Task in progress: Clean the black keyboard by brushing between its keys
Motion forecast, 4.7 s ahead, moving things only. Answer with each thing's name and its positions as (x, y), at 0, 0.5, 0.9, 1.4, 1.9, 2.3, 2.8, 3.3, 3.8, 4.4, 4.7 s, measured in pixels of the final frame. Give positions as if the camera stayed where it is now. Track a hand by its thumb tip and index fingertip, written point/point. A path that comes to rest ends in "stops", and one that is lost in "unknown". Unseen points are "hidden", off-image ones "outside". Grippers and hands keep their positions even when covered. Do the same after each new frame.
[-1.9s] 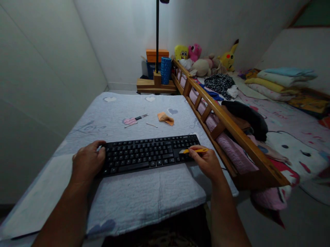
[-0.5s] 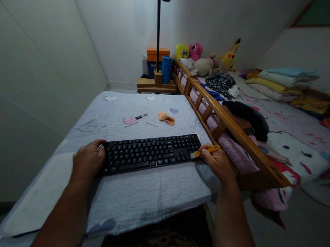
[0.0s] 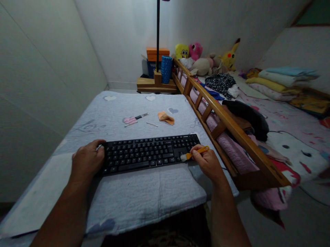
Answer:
small orange-handled cleaning brush: (195, 153) (195, 153) (194, 150) (194, 152) (183, 133) (188, 134) (188, 135) (187, 136) (186, 136) (188, 132) (185, 132)
right hand: (193, 150)/(191, 156) (194, 150)/(192, 156) (191, 148)/(189, 152) (191, 150)/(190, 155) (181, 132)/(181, 136) (188, 130)/(187, 135) (187, 131)/(186, 136) (186, 132)/(185, 137) (185, 133)/(184, 138) (186, 129)/(186, 132) (183, 129)/(181, 131)

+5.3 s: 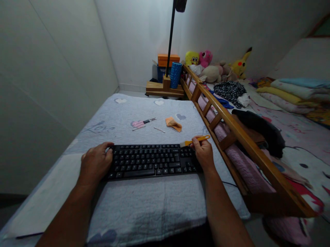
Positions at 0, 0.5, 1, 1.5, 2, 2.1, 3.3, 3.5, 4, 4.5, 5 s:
small orange-handled cleaning brush: (194, 141) (198, 141) (200, 141) (193, 142) (194, 141) (192, 142) (180, 142) (174, 144) (186, 141) (184, 142) (176, 144)
right hand: (193, 137)/(192, 139) (198, 137)/(196, 139) (200, 137)/(198, 139) (192, 139)/(190, 141) (193, 137)/(192, 140) (191, 138)/(190, 141) (178, 140)/(176, 142) (173, 143)/(170, 145) (184, 138)/(181, 141) (182, 140)/(181, 142) (175, 141)/(173, 147)

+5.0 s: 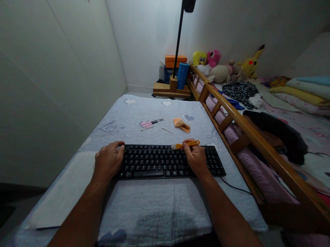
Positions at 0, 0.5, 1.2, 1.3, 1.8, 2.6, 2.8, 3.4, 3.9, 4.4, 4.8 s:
small orange-handled cleaning brush: (186, 145) (182, 147) (181, 147) (183, 147) (200, 145) (199, 146) (187, 147) (194, 147) (183, 151) (183, 151) (197, 149)
right hand: (185, 142)/(182, 148) (181, 145)/(178, 149) (179, 146)/(177, 150) (183, 144)/(180, 149) (199, 141)/(196, 144) (198, 142)/(195, 145) (186, 145)/(184, 149) (192, 144)/(191, 148) (181, 149)/(181, 152) (181, 149)/(180, 152) (195, 144)/(193, 149)

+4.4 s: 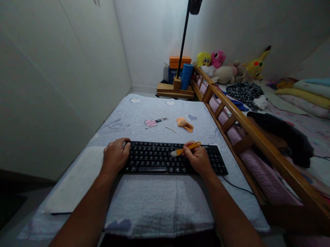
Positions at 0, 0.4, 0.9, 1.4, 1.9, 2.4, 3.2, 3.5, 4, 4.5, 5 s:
small orange-handled cleaning brush: (186, 149) (199, 147) (184, 149) (187, 147) (188, 147) (188, 147) (196, 146) (196, 145) (202, 144) (196, 150) (201, 151)
right hand: (184, 147)/(183, 149) (197, 143)/(196, 147) (181, 149)/(179, 148) (185, 146)/(182, 148) (185, 145)/(183, 149) (185, 145)/(184, 149) (194, 144)/(191, 146) (194, 143)/(191, 146) (201, 142)/(196, 145) (194, 150)/(190, 152) (198, 151)/(195, 154)

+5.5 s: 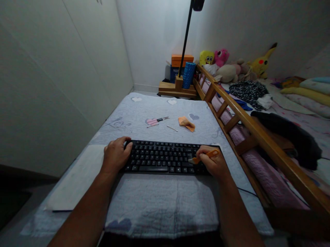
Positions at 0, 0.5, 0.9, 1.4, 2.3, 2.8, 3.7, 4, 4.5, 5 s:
small orange-handled cleaning brush: (203, 157) (200, 147) (199, 150) (203, 156) (206, 155) (199, 151) (189, 156) (199, 153) (181, 156) (194, 152)
right hand: (200, 155)/(198, 161) (198, 147)/(195, 146) (197, 150)/(193, 151) (200, 157)/(199, 162) (204, 158)/(200, 160) (197, 151)/(193, 152) (187, 158)/(182, 158) (197, 155)/(192, 156) (179, 159)/(176, 158) (191, 153)/(189, 152)

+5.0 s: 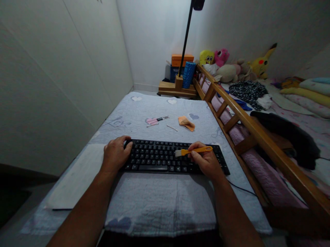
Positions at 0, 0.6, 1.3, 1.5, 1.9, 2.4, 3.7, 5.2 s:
small orange-handled cleaning brush: (193, 151) (192, 153) (184, 155) (194, 153) (208, 150) (206, 152) (182, 158) (202, 155)
right hand: (191, 152)/(189, 152) (192, 155)/(190, 156) (183, 157)/(180, 157) (192, 154)/(190, 155) (205, 151)/(204, 153) (205, 151)/(203, 153) (181, 160)/(179, 161) (200, 155)/(201, 159)

